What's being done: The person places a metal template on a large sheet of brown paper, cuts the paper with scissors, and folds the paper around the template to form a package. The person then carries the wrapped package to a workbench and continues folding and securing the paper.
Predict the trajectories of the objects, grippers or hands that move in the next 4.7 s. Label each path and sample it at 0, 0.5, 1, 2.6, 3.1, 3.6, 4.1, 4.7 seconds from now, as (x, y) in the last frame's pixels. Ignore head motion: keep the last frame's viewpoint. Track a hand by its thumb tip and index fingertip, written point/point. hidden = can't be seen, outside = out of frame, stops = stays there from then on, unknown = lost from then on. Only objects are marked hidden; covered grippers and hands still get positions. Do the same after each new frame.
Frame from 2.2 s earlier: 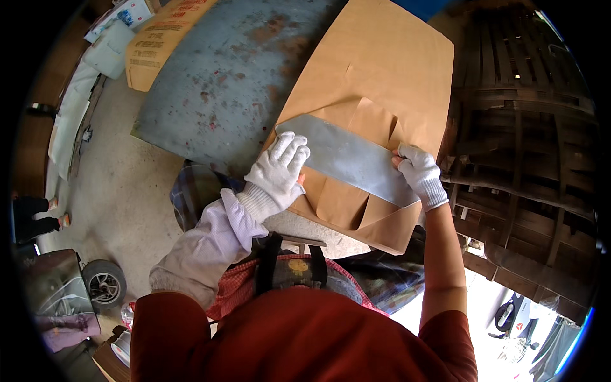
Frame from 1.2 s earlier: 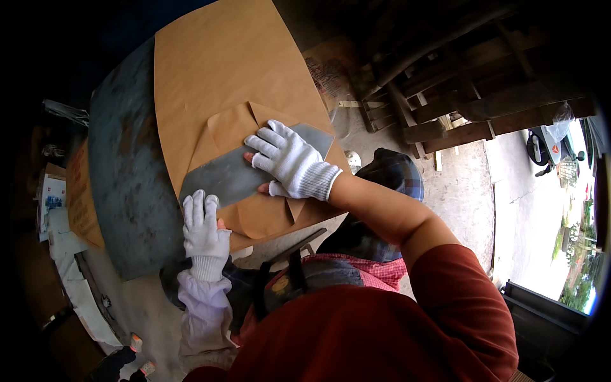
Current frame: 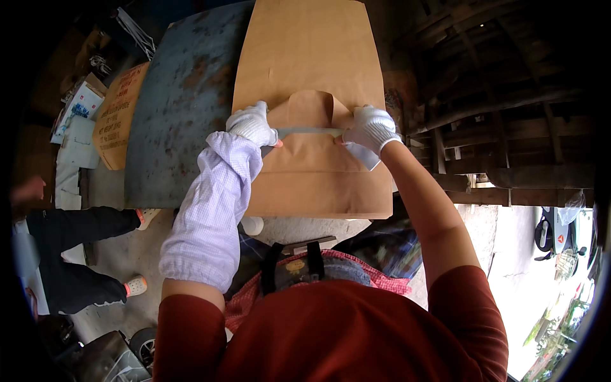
pointed metal template plate: (310, 132) (310, 152) (316, 103) (232, 117) (220, 113) (289, 79) (328, 86) (328, 86)
brown paper bag: (309, 81) (309, 87) (303, 76) (191, 105) (168, 118) stops
left hand: (277, 144)/(261, 111) (300, 175)/(305, 132) (245, 152)/(235, 150) (120, 179)/(112, 176) (208, 218)/(199, 200) (239, 198)/(229, 177) (224, 177)/(218, 158) (235, 172)/(227, 151)
right hand: (342, 140)/(357, 122) (323, 177)/(322, 139) (365, 112)/(376, 104) (266, 173)/(259, 145) (261, 127)/(266, 97) (338, 75)/(338, 74) (309, 253)/(312, 251) (302, 282)/(306, 284)

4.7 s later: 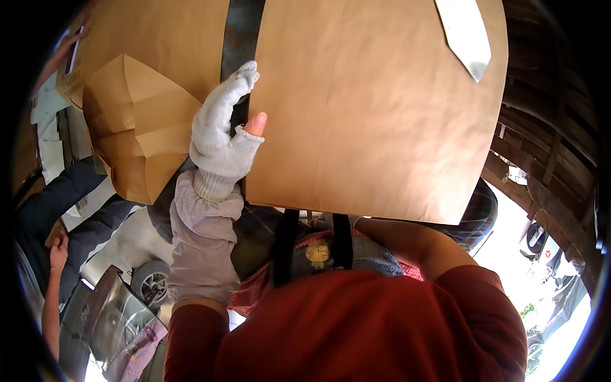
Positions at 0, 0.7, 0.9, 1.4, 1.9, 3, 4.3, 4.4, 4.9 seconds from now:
left hand: (261, 107)/(249, 72) (251, 116)/(237, 85) (250, 116)/(238, 87) (270, 79)/(266, 51) (265, 102)/(262, 63) (272, 88)/(278, 53) (268, 85)/(273, 50) (268, 82)/(274, 49) (241, 73)/(258, 43)
right hand: (318, 225)/(320, 225) (303, 224)/(308, 226) (303, 221)/(308, 222) (309, 192)/(318, 192) (339, 202)/(335, 190) (466, 140)/(471, 137) (475, 136)/(469, 133) (476, 137)/(470, 135) (459, 129)/(457, 127)

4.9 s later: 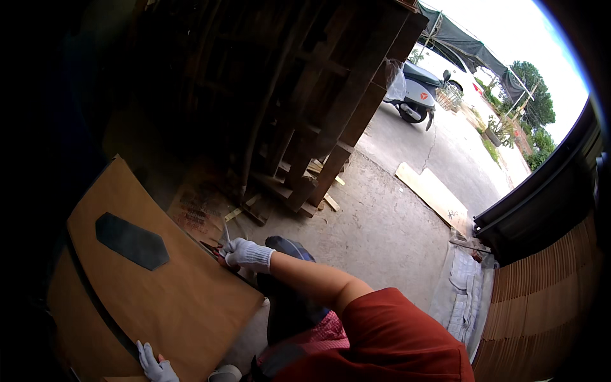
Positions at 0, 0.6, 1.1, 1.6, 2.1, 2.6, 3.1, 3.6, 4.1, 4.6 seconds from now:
brown paper bag: (158, 282) (158, 282) (158, 282) (158, 282) (158, 282) (159, 279) (158, 288) (151, 290) (137, 272) (132, 275)
left hand: (158, 360)/(145, 344) (160, 356)/(147, 344) (159, 355)/(146, 343) (158, 355)/(146, 343) (159, 353)/(147, 342) (161, 355)/(147, 342) (164, 357)/(149, 344) (161, 366)/(151, 349) (145, 343)/(147, 350) (147, 343)/(148, 346)
right hand: (223, 264)/(222, 265) (221, 264)/(218, 263) (219, 264)/(216, 264) (221, 271)/(221, 268) (220, 273)/(221, 268) (229, 268)/(224, 265) (231, 266)/(227, 268) (223, 269)/(220, 267) (208, 253)/(209, 241) (204, 253)/(199, 234)

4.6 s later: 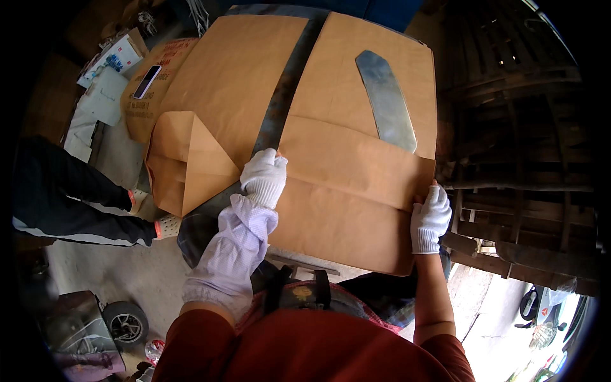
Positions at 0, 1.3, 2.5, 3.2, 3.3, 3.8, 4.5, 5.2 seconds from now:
brown paper bag: (355, 119) (385, 124) (391, 160) (380, 149) (374, 145) (372, 149) (358, 148) (351, 154)
left hand: (279, 157)/(273, 158) (330, 159)/(336, 131) (327, 214)/(323, 205) (353, 194)/(362, 172) (358, 173)/(368, 147) (294, 139)/(309, 138) (309, 193)/(307, 153) (314, 191)/(317, 160)
right hand: (415, 193)/(430, 183) (411, 221)/(423, 203) (448, 228)/(425, 200) (385, 210)/(401, 184) (383, 208)/(400, 184) (372, 203)/(391, 178) (365, 189)/(378, 168) (332, 143)/(343, 144)

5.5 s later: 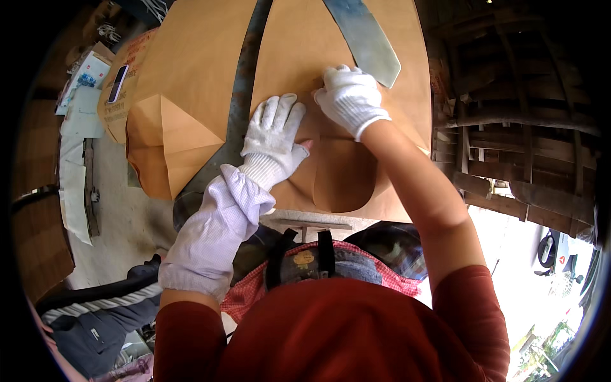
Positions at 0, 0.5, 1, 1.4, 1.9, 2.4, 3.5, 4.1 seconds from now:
pointed metal template plate: (364, 36) (356, 31) (339, 140) (328, 138) (329, 138) (336, 134) (336, 132) (339, 115)
brown paper bag: (336, 91) (334, 74) (331, 72) (333, 66) (335, 68) (358, 68) (345, 69) (341, 52)
left hand: (303, 142)/(298, 105) (337, 140)/(335, 93) (282, 171)/(256, 136) (292, 179)/(291, 151) (293, 178)/(292, 149) (278, 177)/(288, 149) (292, 156)/(293, 135) (302, 136)/(282, 87)
right hand: (320, 82)/(330, 79) (369, 28)/(378, 27) (387, 124)/(387, 123) (373, 118)/(374, 117) (376, 119)/(376, 115) (336, 161)/(345, 119) (382, 166)/(391, 160) (376, 148)/(399, 111)

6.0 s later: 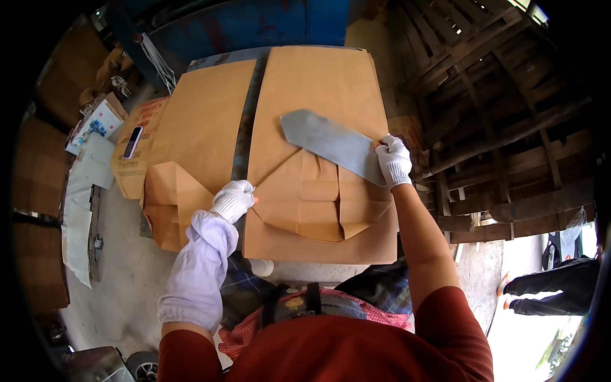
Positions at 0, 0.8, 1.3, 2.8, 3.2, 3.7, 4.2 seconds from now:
brown paper bag: (323, 136) (192, 156) stops
brown paper bag: (320, 251) (320, 251) (320, 251) (315, 137) (305, 136) (313, 133) (320, 138)
left hand: (254, 199)/(249, 194) (130, 202)/(130, 199) (136, 197)/(129, 184) (251, 191)/(244, 200) (256, 181)/(249, 189) (291, 193)/(291, 155) (280, 201)/(268, 164)
right hand: (373, 148)/(379, 146) (219, 195)/(213, 182) (310, 202)/(311, 178) (387, 192)/(388, 190) (394, 197)/(401, 187) (328, 197)/(334, 166) (370, 191)/(381, 164)

